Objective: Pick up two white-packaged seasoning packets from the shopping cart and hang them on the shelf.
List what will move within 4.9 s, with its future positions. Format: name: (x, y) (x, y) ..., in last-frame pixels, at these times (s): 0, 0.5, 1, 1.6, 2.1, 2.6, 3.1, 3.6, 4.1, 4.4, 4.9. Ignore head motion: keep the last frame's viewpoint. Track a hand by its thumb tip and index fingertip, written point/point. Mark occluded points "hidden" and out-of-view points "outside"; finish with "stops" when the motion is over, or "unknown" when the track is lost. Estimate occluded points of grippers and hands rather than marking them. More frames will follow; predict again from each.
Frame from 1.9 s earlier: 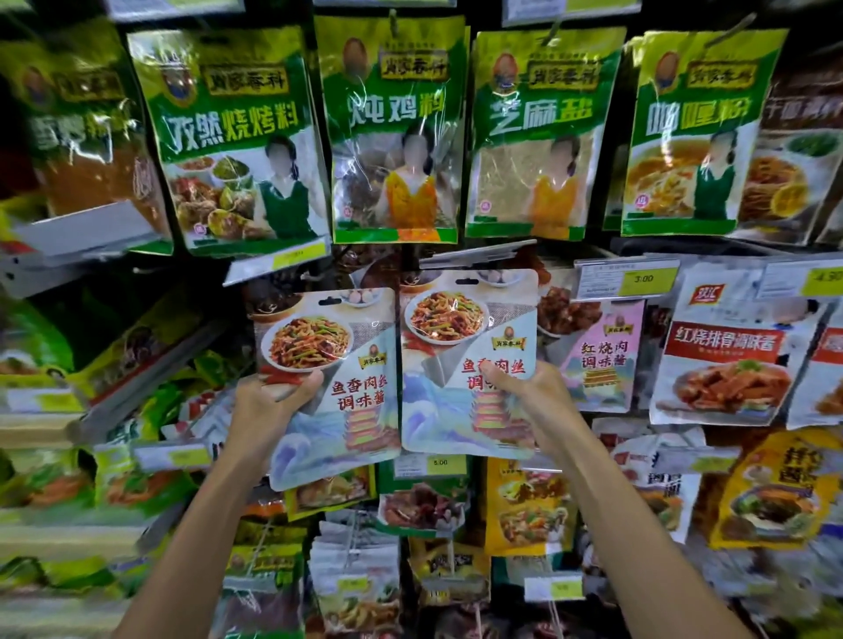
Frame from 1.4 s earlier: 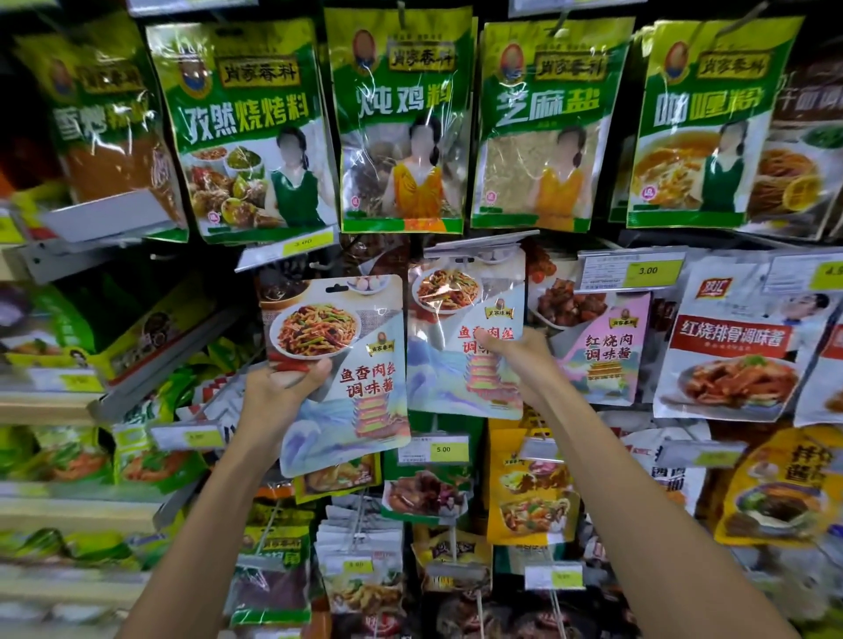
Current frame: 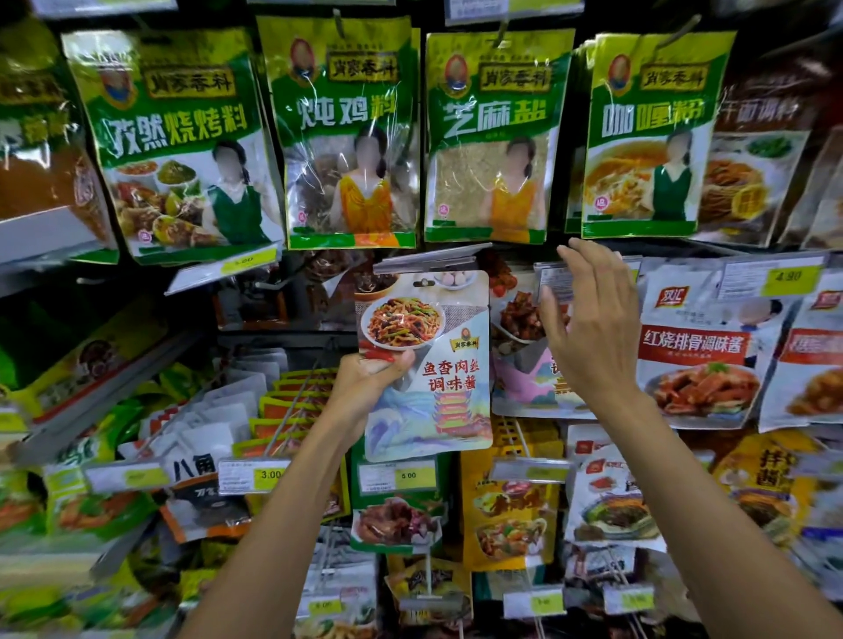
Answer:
white and blue seasoning packet: (424, 364) (424, 335) (418, 326) (427, 315) stops
left hand: (415, 357)/(413, 371) (403, 311)/(393, 344) (405, 317)/(395, 353) (511, 425)/(529, 431) outside outside outside outside outside outside outside
right hand: (551, 280)/(570, 246) (551, 284)/(574, 250) (556, 285)/(579, 249) (668, 447)/(652, 432) outside outside outside outside outside outside outside

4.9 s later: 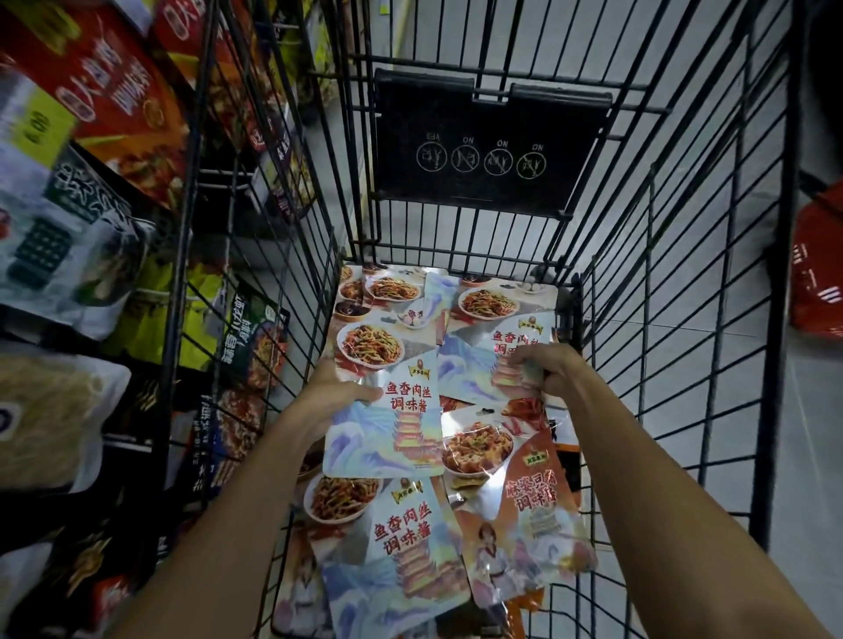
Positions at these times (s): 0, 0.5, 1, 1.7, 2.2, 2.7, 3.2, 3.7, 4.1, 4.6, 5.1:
white and blue seasoning packet: (498, 340) (504, 330) (512, 360) hidden hidden hidden hidden hidden hidden hidden hidden
white and blue seasoning packet: (385, 393) (369, 384) (200, 394) hidden hidden hidden hidden hidden hidden hidden hidden
left hand: (380, 399)/(373, 372) (373, 369)/(363, 358) (253, 348)/(226, 324) unknown
right hand: (504, 366)/(513, 356) (512, 336)/(514, 337) (537, 381)/(531, 369) unknown

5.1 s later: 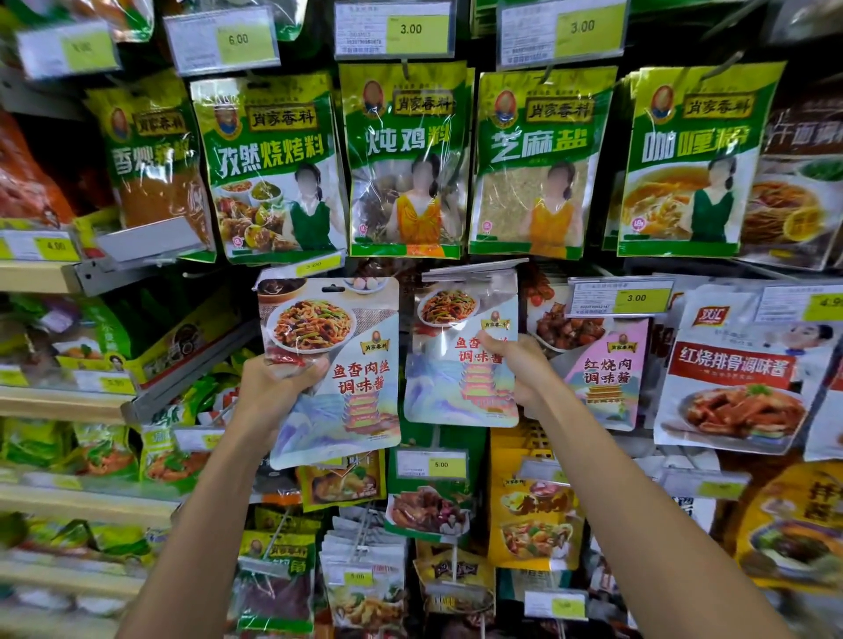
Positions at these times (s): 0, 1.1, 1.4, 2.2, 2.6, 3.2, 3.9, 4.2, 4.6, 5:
white and blue seasoning packet: (332, 369) (464, 364) (468, 364) (462, 337) stops
left hand: (328, 363)/(324, 367) (454, 361)/(452, 358) (459, 363)/(457, 358) (445, 305)/(433, 343) (425, 339)/(401, 339) (838, 625)/outside outside outside outside outside
right hand: (476, 334)/(473, 337) (593, 298)/(603, 268) (592, 301)/(608, 265) (587, 301)/(613, 266) (612, 319)/(636, 286) outside outside outside outside outside

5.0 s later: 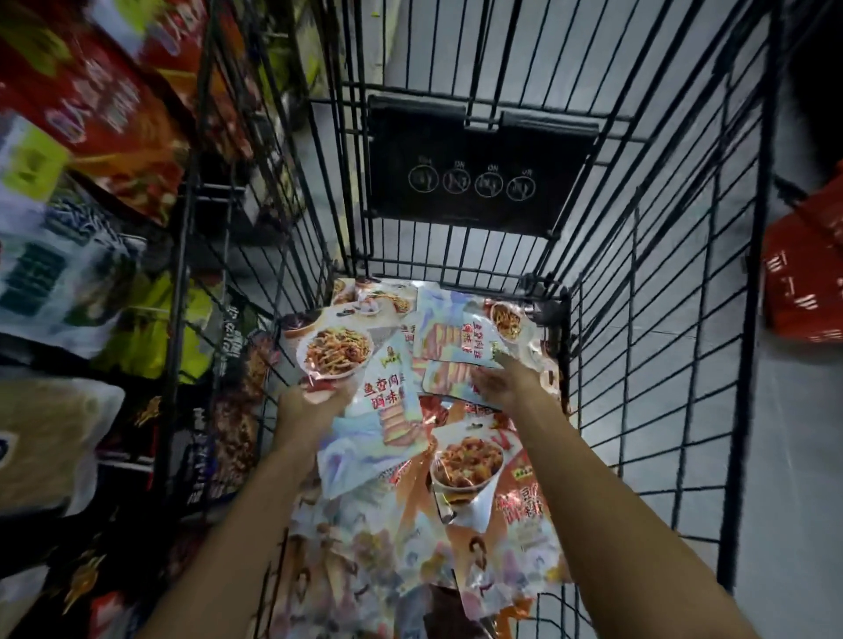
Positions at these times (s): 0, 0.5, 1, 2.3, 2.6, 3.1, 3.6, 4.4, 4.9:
white and blue seasoning packet: (477, 331) (486, 325) (500, 334) hidden hidden hidden hidden hidden hidden
right hand: (487, 356)/(484, 362) (478, 332)/(476, 334) (499, 343)/(501, 343) unknown

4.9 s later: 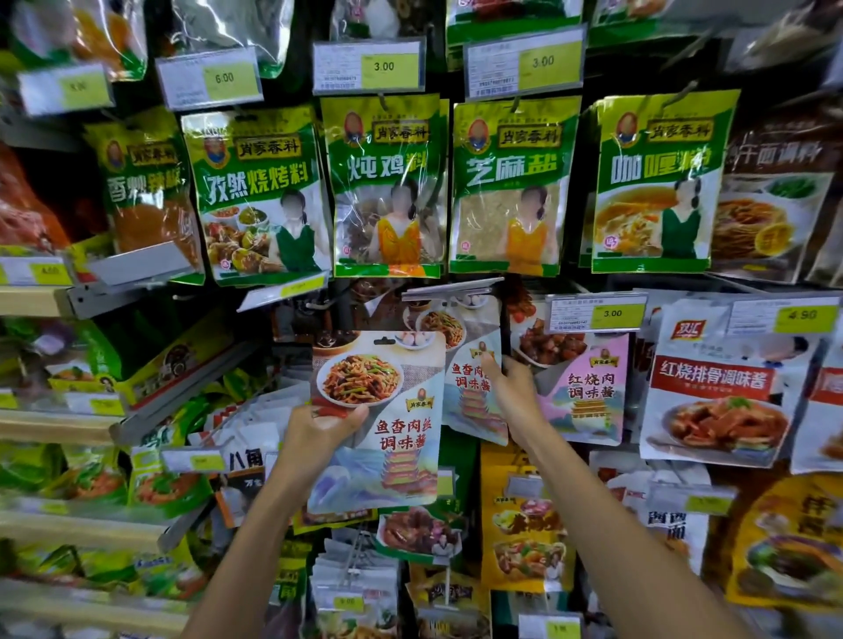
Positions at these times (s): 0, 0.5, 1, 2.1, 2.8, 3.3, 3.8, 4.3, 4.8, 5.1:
white and blue seasoning packet: (378, 419) (440, 386) (451, 376) (456, 360) stops
left hand: (366, 406)/(363, 415) (429, 381)/(429, 383) (440, 366)/(438, 365) (548, 448)/(552, 450) outside outside outside outside outside outside
right hand: (481, 355)/(480, 359) (577, 309)/(587, 278) (572, 314)/(592, 282) (706, 521)/(696, 500) outside outside outside outside outside outside

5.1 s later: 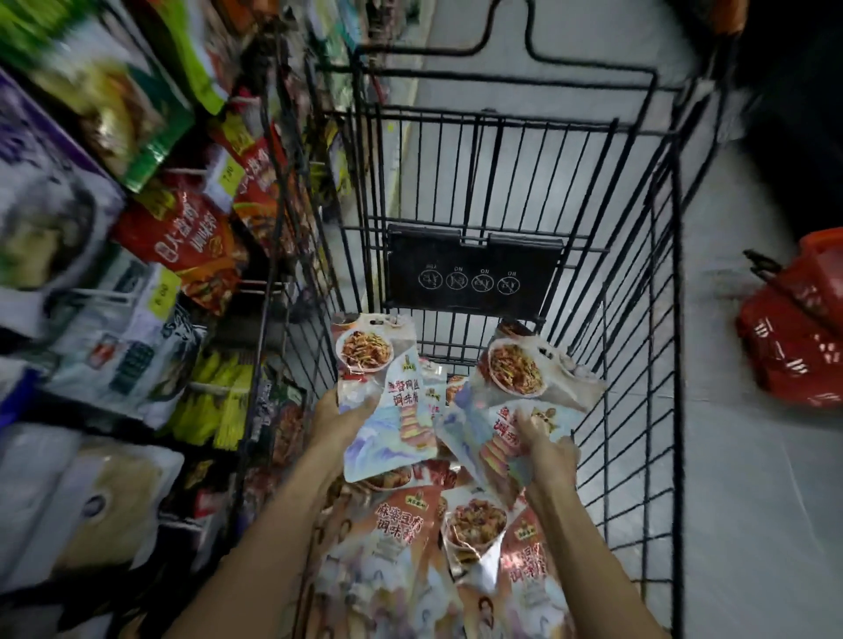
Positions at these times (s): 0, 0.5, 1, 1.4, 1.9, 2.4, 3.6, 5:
white and blue seasoning packet: (382, 395) (225, 443) hidden hidden hidden hidden hidden hidden
white and blue seasoning packet: (516, 408) (495, 417) hidden hidden hidden hidden hidden hidden
left hand: (377, 395)/(368, 393) (194, 456)/(205, 436) unknown
right hand: (515, 416)/(516, 423) (490, 428)/(495, 440) unknown

